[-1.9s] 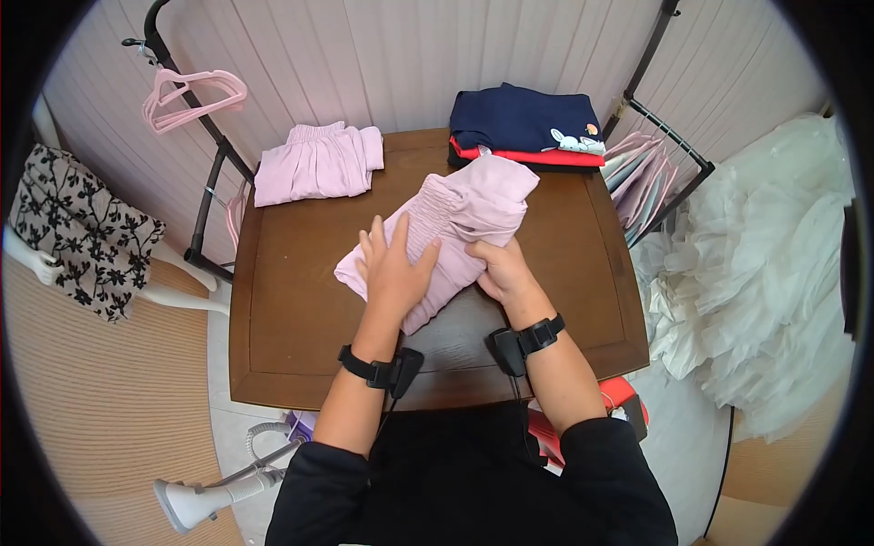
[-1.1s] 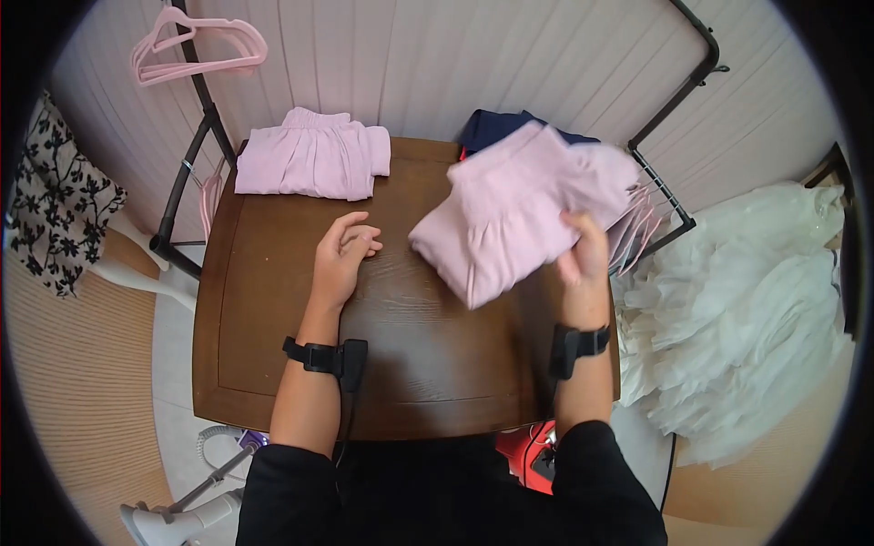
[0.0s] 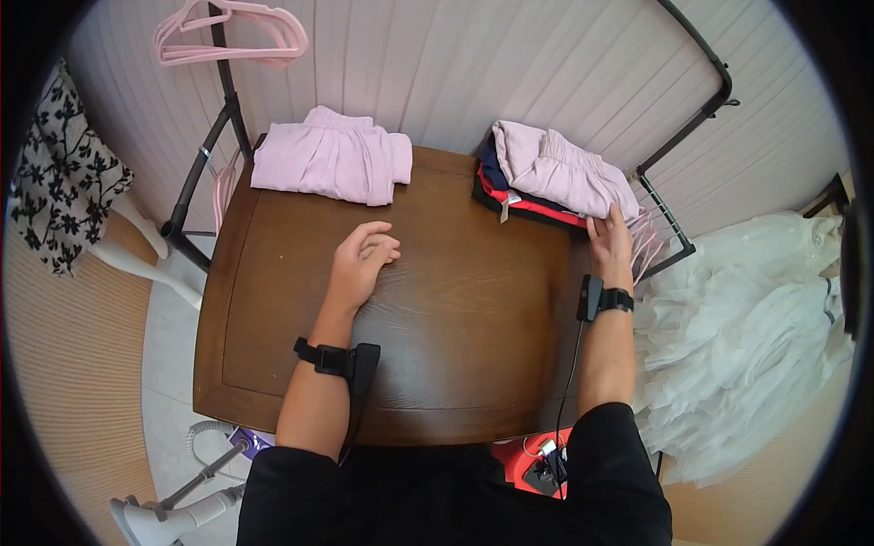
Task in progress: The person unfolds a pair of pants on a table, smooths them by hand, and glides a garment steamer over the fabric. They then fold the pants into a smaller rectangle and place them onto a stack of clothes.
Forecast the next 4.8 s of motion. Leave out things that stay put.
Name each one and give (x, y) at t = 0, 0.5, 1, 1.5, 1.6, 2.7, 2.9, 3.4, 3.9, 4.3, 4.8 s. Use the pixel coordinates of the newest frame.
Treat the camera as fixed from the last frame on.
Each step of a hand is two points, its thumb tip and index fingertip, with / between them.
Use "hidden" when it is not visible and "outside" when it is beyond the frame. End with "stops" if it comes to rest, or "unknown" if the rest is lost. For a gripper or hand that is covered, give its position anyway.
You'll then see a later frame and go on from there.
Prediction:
pink pleated pants: (332, 160) (332, 160) (332, 160) (332, 160) (332, 160) (378, 254) (404, 290) (401, 290) (410, 303) (404, 302) (401, 307)
left hand: (388, 242)/(389, 227) (398, 249)/(384, 269) (411, 263)/(385, 284) (411, 260)/(385, 282) (410, 259)/(387, 281) (356, 319)/(367, 288) (397, 364)/(398, 336) (445, 301)/(431, 290) (471, 293)/(446, 281) (456, 250)/(417, 250) (432, 251)/(419, 242)
right hand: (614, 205)/(607, 202) (467, 290)/(472, 307) (496, 282)/(501, 299) (496, 282)/(502, 299) (497, 282)/(503, 299) (498, 283)/(499, 288) (492, 290)/(493, 279) (462, 303)/(467, 270) (473, 299)/(475, 262) (471, 309)/(468, 267) (467, 314)/(461, 272)

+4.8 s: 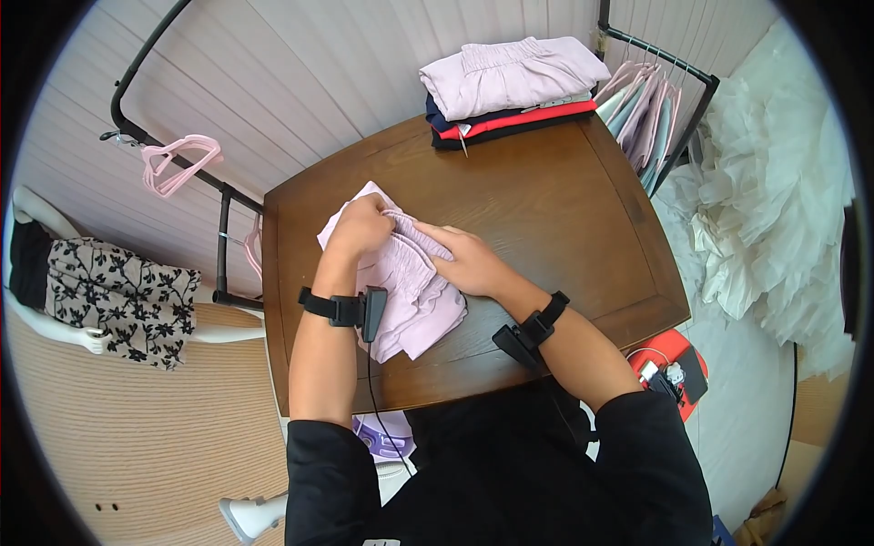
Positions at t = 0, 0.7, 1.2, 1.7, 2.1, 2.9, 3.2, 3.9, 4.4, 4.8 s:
pink pleated pants: (400, 276) (391, 279) (380, 273) (351, 297) (337, 302) (353, 301) (358, 301) (387, 317) (423, 316) (427, 312)
left hand: (391, 219)/(385, 216) (390, 227)/(380, 226) (363, 272)/(359, 259) (284, 362)/(274, 346) (286, 362)/(274, 349) (283, 370)/(277, 356) (280, 372)/(275, 357) (286, 377)/(273, 362) (302, 374)/(280, 353) (314, 366)/(288, 346)
right hand: (437, 260)/(418, 225) (416, 283)/(400, 249) (410, 315)/(389, 287) (426, 354)/(390, 324) (435, 297)/(420, 288) (490, 297)/(469, 272) (510, 274)/(505, 261) (526, 305)/(526, 272) (677, 263)/(677, 246) (593, 285)/(594, 254)

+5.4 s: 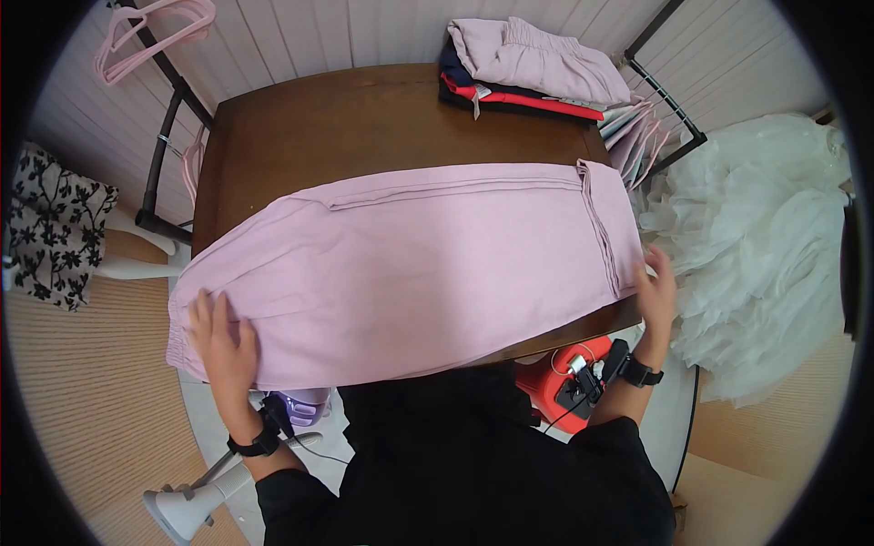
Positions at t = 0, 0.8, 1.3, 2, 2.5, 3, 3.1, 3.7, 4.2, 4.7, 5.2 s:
pink pleated pants: (407, 273) (421, 268) (397, 272) (407, 255) (408, 261) (380, 269) (380, 269) (380, 269) (396, 259) (412, 251) (411, 247)
left hand: (240, 322)/(218, 291) (328, 326)/(311, 279) (323, 331)/(306, 286) (307, 163)/(304, 161) (335, 336)/(327, 286) (358, 395)/(347, 355) (349, 394)/(345, 356) (239, 293)/(239, 258) (264, 252)/(255, 214) (371, 217)/(361, 172) (338, 219)/(328, 173)
right hand: (637, 264)/(649, 248) (640, 247)/(642, 239) (600, 183)/(615, 161) (585, 152)/(587, 145) (568, 157)/(570, 143) (399, 187)/(383, 158) (342, 222)/(326, 191) (439, 188)/(431, 154) (511, 168)/(516, 135) (427, 210)/(431, 167) (596, 193)/(605, 166)

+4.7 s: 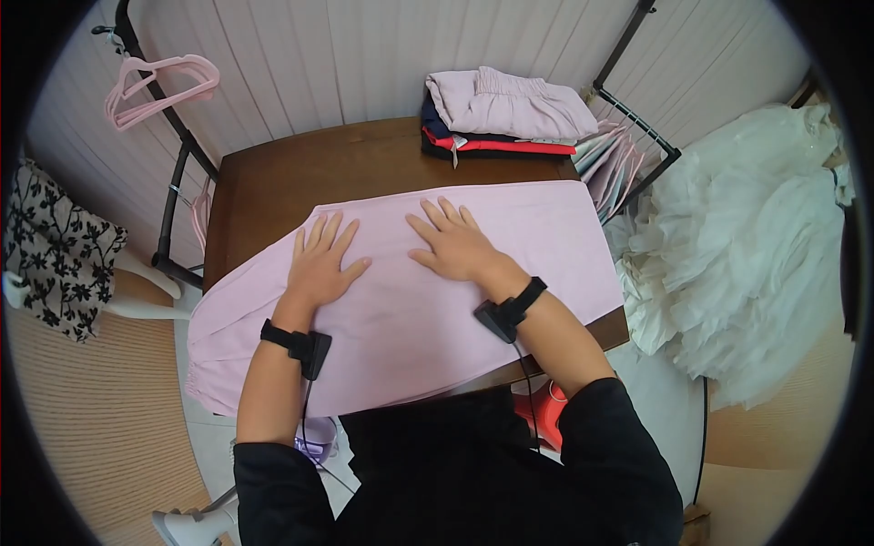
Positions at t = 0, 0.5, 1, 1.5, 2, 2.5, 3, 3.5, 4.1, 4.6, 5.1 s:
white garment steamer head: (198, 530) (198, 530) (198, 530) (198, 530) (201, 523) (162, 532) (321, 409) (333, 357) (411, 319) (364, 264) (344, 340)
left hand: (365, 263)/(354, 223) (336, 266)/(326, 224) (254, 375)/(226, 348) (248, 459)/(239, 464) (225, 488)/(222, 490) (219, 541)/(183, 518) (305, 482)/(296, 452) (314, 434)/(301, 400) (368, 400)/(361, 364) (327, 281)/(326, 250) (400, 356)/(401, 312)
right hand: (415, 255)/(416, 216) (573, 224)/(580, 198) (590, 298)/(597, 269) (570, 291)/(576, 263) (566, 291)/(574, 262) (531, 208)/(525, 188) (506, 189)/(497, 189) (506, 190)/(496, 191) (506, 191)/(497, 191) (506, 193)/(497, 193) (443, 302)/(407, 266)

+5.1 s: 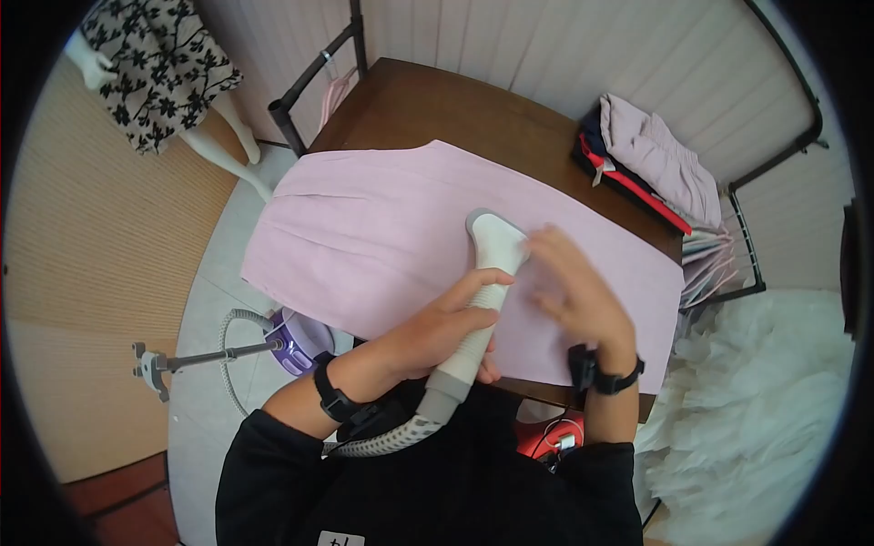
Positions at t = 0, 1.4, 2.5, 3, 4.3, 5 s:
white garment steamer head: (489, 273) (396, 228) (320, 349) (507, 380) (649, 283) (570, 320)
left hand: (489, 320)/(507, 282) (317, 147)/(329, 144) (321, 150)/(331, 145) (319, 151)/(330, 145) stops
right hand: (541, 294)/(534, 244) (434, 228)/(436, 195) (386, 352)/(381, 316) (518, 372)/(538, 346) (643, 281)/(664, 271) (561, 329)/(585, 307)

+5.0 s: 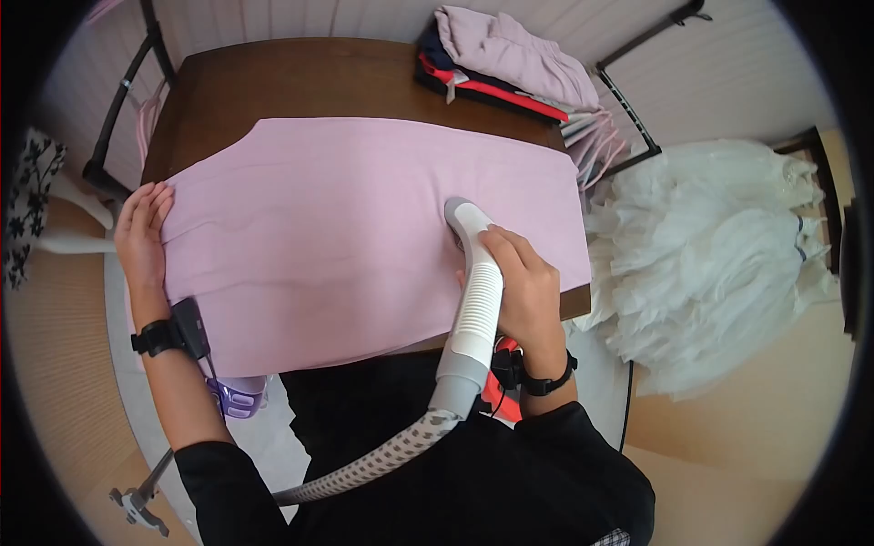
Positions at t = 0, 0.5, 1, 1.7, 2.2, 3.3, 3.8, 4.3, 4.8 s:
white garment steamer head: (479, 266) (580, 278) (454, 313) (457, 310) (317, 212) (565, 201) (593, 266) (457, 175) (191, 274)
left hand: (142, 198)/(152, 184) (141, 198)/(151, 184) (145, 196)/(153, 183) (442, 354)/(427, 309) (289, 238)/(275, 197) (562, 207)/(555, 216) (584, 269)/(575, 293) (436, 183)/(444, 213) (170, 312)/(209, 307)
right hand: (470, 270)/(487, 237) (570, 279)/(593, 260) (447, 323)/(465, 286) (569, 272)/(590, 259) (578, 275)/(590, 261) (578, 278)/(592, 264) stops

